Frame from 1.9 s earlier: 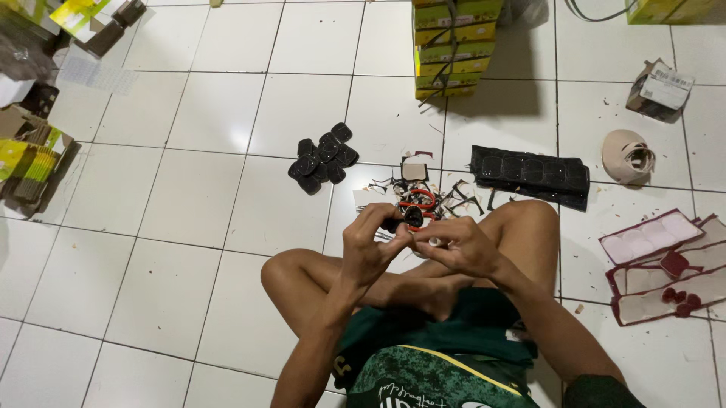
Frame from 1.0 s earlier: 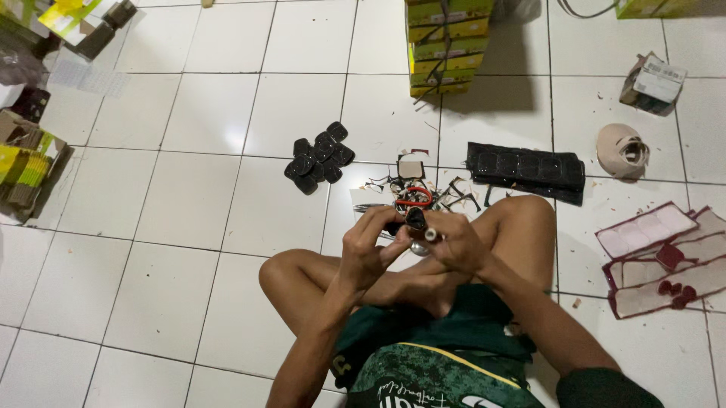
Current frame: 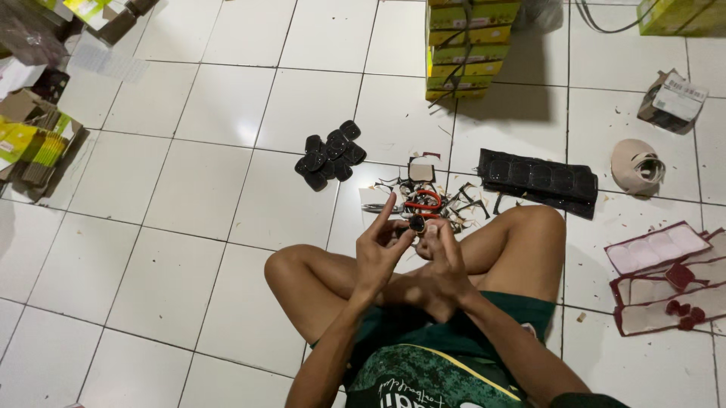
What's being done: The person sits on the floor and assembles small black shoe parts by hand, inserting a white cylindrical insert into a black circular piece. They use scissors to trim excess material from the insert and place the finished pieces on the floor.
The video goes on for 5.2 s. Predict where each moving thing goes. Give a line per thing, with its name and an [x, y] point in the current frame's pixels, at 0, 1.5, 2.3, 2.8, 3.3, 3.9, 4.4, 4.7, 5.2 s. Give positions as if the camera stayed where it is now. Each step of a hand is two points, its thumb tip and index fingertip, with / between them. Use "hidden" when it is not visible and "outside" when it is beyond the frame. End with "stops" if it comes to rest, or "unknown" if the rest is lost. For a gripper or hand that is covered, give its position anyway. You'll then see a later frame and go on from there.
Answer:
small cream-handled tool: [432, 231] [462, 235] [452, 230] [444, 216] [439, 204] [431, 214] [432, 209] [429, 216] [419, 220]
small black round piece: [416, 223] [408, 202] [385, 198] [417, 234] [417, 211] [410, 231] [400, 223] [409, 219] [399, 223]
small black round piece: [398, 232] [397, 220] hidden hidden [400, 215] [393, 211] [388, 208] [393, 215] [379, 228]
left hand: [416, 232]/[395, 192] [414, 215]/[402, 196] [387, 206]/[386, 194] [412, 222]/[415, 217] [407, 220]/[400, 200] [403, 215]/[405, 209] [395, 210]/[396, 203] [384, 210]/[393, 203] [389, 223]/[379, 205]
right hand: [424, 220]/[417, 222] [461, 221]/[443, 221] [432, 230]/[425, 221] [426, 222]/[423, 216] [422, 209]/[417, 201] [416, 223]/[410, 208] [409, 218]/[404, 203] [409, 220]/[403, 210] [398, 228]/[395, 216]

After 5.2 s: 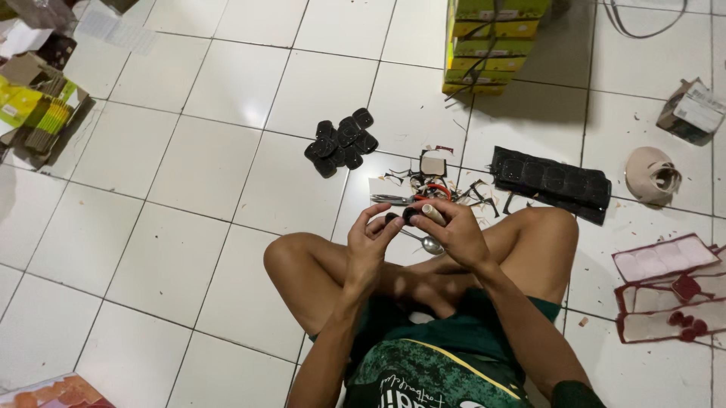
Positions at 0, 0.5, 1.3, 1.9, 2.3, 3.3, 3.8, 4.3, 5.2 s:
red-handled scissors: [416, 199] [416, 199] [416, 199] [418, 211] [450, 202] [443, 234] [444, 232] [451, 221] [429, 252]
small cream-handled tool: [432, 213] [388, 221] [383, 218] [399, 224] stops
small black round piece: [411, 215] [337, 193] [343, 196] stops
small black round piece: [391, 219] [334, 200] stops
black patch with white backing: hidden [320, 167] [319, 165] [335, 201] [368, 204] [418, 216] [422, 210] [399, 194] [394, 192]
left hand: [404, 214]/[394, 195] [340, 179]/[333, 186] [317, 147]/[311, 148] [333, 194]/[323, 184] [367, 198]/[364, 192] [422, 224]/[413, 206] [423, 226]/[422, 207] [396, 206]/[392, 196] [386, 207]/[385, 194]
right hand: [411, 220]/[408, 208] [361, 213]/[371, 206] [382, 207]/[389, 196] [414, 211]/[410, 174] [422, 200]/[439, 193] [426, 222]/[431, 211] [426, 226]/[445, 221] [432, 236]/[437, 213] [433, 255]/[418, 271]

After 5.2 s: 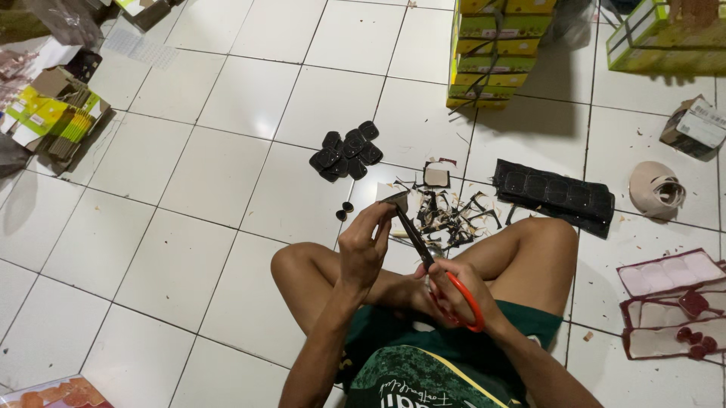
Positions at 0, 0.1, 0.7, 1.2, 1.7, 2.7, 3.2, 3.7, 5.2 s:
red-handled scissors: [431, 263] [431, 263] [454, 265] [442, 269] [441, 270] [430, 269] [433, 266] [440, 273] [462, 281]
black patch with white backing: [396, 203] [396, 203] [399, 200] [409, 207] [411, 210] [403, 206] [410, 210] [406, 203] [423, 214]
left hand: [388, 218]/[387, 205] [391, 218]/[390, 206] [396, 212]/[387, 198] [404, 223]/[397, 210] [407, 221]/[386, 193] [389, 196]/[402, 203] [395, 206]/[411, 207] [395, 198]/[406, 194] [427, 215]/[422, 215]
right hand: [434, 265]/[420, 281] [433, 265]/[421, 282] [451, 273]/[438, 267] [442, 278]/[428, 277] [437, 280]/[431, 281] [433, 276]/[415, 278] [434, 271]/[416, 272] [428, 281]/[436, 269] [433, 220]/[428, 205]

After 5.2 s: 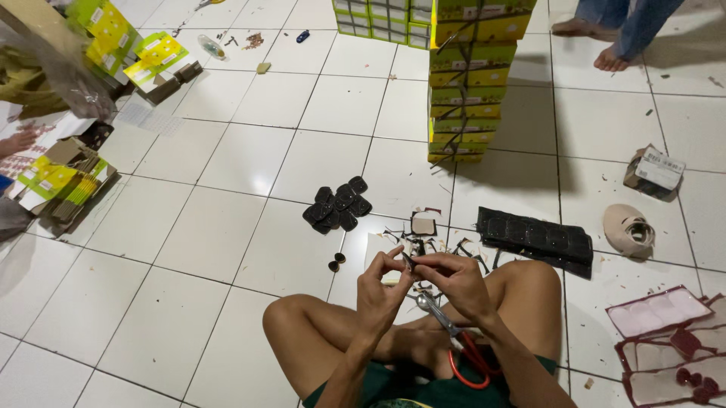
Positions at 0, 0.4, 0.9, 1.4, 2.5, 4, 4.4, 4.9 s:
red-handled scissors: [450, 330] [448, 329] [445, 332] [448, 343] [452, 337] [450, 357] [448, 330] [454, 350]
black patch with white backing: [408, 264] [415, 267] [414, 292] [416, 296] [427, 281] [402, 279] [403, 290] [411, 287]
left hand: [412, 265]/[407, 265] [414, 273]/[405, 267] outside outside/[583, 407] [425, 293]/[421, 279] [397, 283]/[395, 274] [392, 291]/[395, 283] [403, 290]/[394, 264]
right hand: [418, 269]/[413, 256] [421, 264]/[417, 260] [425, 289]/[423, 285] [423, 291]/[422, 289] [435, 289]/[432, 280] [408, 286]/[405, 272] [411, 294]/[408, 289] [417, 277]/[424, 274]

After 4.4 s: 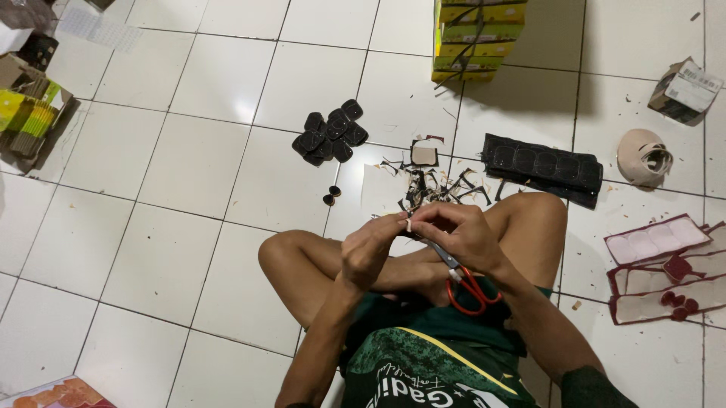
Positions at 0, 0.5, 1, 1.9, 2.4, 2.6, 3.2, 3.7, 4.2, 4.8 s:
red-handled scissors: [453, 264] [459, 284] [469, 273] [450, 261] [448, 265] [460, 275] [469, 308] hidden hidden [496, 277]
black patch with white backing: [407, 224] [416, 220] [419, 204] [420, 203] [419, 209] [414, 212] [417, 228] [420, 240] [415, 245] [416, 238]
left hand: [395, 226]/[400, 218] [406, 224]/[397, 196] [420, 219]/[396, 191] [413, 204]/[402, 179] [415, 210]/[399, 201] [413, 204]/[396, 202] [504, 345]/[558, 268] outside [686, 395]/outside [512, 259]/[546, 193]
right hand: [416, 228]/[411, 222] [422, 210]/[430, 207] [426, 192]/[425, 194] [428, 200]/[424, 192] [424, 202]/[418, 198] [420, 211]/[420, 203] [416, 216]/[412, 207] [419, 206]/[416, 197] [411, 200]/[409, 190] [428, 226]/[428, 214]

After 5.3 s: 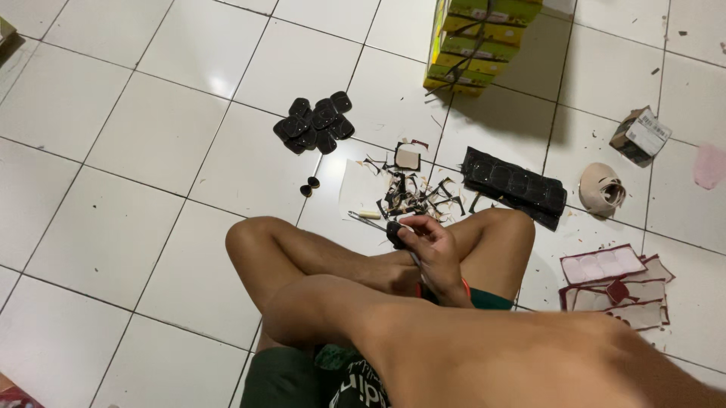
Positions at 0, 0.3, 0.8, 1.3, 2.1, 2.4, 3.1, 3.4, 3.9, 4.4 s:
red-handled scissors: [422, 275] [437, 291] [435, 286] [431, 281] [436, 271] [436, 266] [434, 267] [433, 266] [430, 279] [439, 280]
black patch with white backing: [396, 235] [400, 236] [400, 240] [398, 238] [408, 225] [411, 212] [404, 220] [395, 211] stops
left hand: outside [421, 316]/[439, 290] [445, 313]/[463, 295] outside [402, 220]/[412, 214] [404, 212]/[406, 205] [395, 225]/[403, 208] [387, 203]/[389, 195] [390, 212]/[388, 203] [386, 211]/[384, 203]
right hand: [403, 230]/[401, 220] [403, 231]/[403, 222] [404, 235]/[401, 226] [403, 232]/[400, 223] [412, 219]/[410, 205] [415, 205]/[415, 191] [407, 227]/[406, 215] [405, 205]/[403, 197] [402, 203]/[402, 200] [397, 209]/[400, 203]

